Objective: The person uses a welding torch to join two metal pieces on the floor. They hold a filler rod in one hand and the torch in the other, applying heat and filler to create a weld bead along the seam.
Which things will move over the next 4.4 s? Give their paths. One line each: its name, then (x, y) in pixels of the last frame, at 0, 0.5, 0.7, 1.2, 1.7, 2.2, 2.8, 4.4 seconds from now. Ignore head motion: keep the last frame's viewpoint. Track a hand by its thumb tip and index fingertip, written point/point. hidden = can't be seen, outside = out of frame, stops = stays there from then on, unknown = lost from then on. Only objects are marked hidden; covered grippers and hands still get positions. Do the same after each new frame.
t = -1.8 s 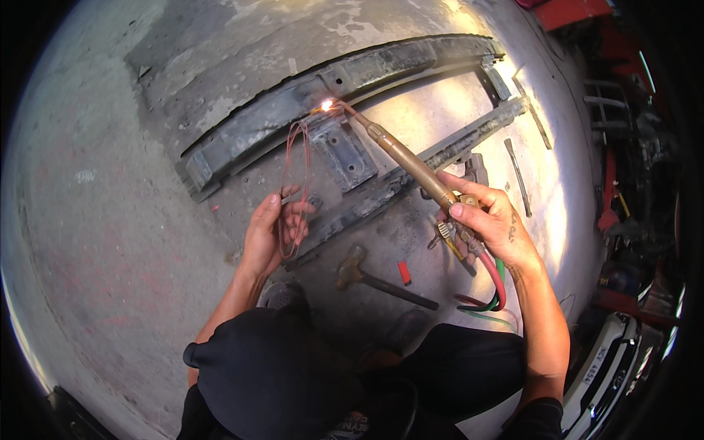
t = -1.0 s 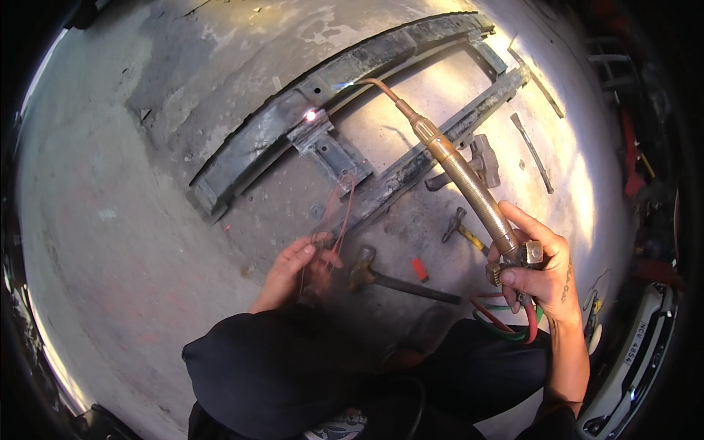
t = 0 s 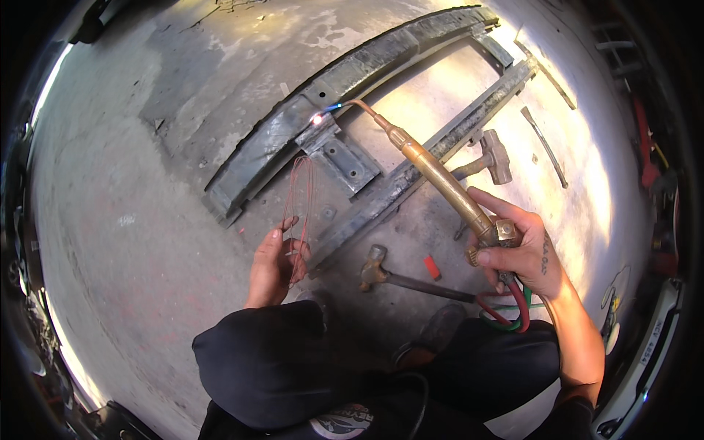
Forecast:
brass welding torch: (442, 179) (404, 176) (400, 169) stops
looped copper-colored filler rod: (298, 216) (279, 189) (286, 193) (292, 196) (292, 196) (292, 196) (293, 196) hidden
left hand: (275, 226)/(295, 220) (259, 208)/(280, 199) (267, 209)/(287, 201) (273, 211)/(293, 204) (273, 212)/(294, 204) stops
right hand: (482, 261)/(469, 194) (430, 223)/(419, 179) (431, 205)/(422, 173) (433, 197)/(421, 169) stops

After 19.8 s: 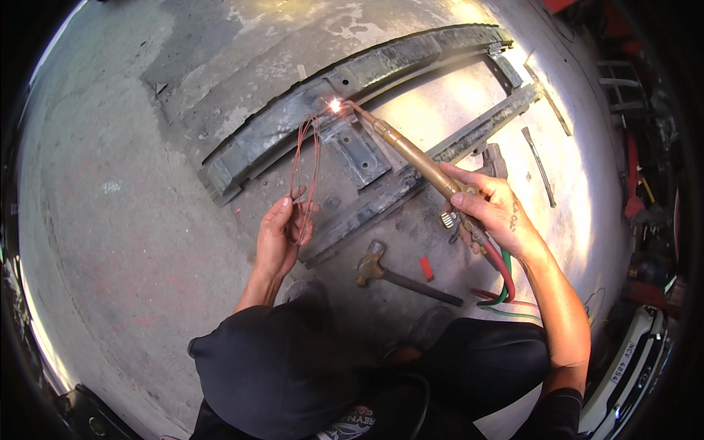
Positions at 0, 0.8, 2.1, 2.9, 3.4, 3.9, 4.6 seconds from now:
brass welding torch: (422, 164) (423, 165) (490, 137) (498, 119) (504, 88) (463, 102) (418, 163)
looped copper-colored filler rod: (305, 181) (305, 182) (274, 141) (306, 86) (349, 70) (268, 136) (244, 230)
left hand: (285, 197)/(303, 189) (286, 197)/(303, 188) (262, 166)/(260, 156) (237, 47)/(232, 52) (297, 29)/(316, 38) (267, 109)/(263, 124) (254, 217)/(250, 220)
right hand: (455, 201)/(441, 170) (453, 202)/(442, 170) (527, 198)/(509, 160) (516, 162)/(491, 126) (540, 173)/(530, 127) (488, 182)/(487, 139) (432, 202)/(425, 171)

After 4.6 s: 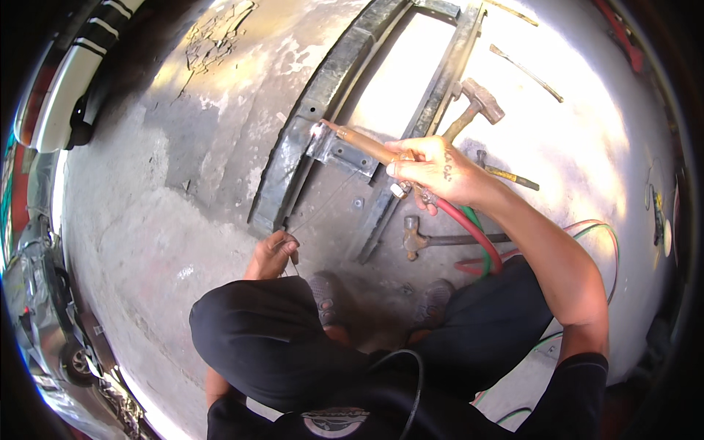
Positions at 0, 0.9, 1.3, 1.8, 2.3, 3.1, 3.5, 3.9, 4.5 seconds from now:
looped copper-colored filler rod: (293, 255) (282, 236) (262, 272) (289, 248) (314, 262) stops
left hand: (295, 243)/(295, 246) (284, 235)/(288, 236) (244, 228)/(258, 231) (250, 232)/(257, 228) (279, 240)/(289, 239) (286, 238)/(296, 238) stops

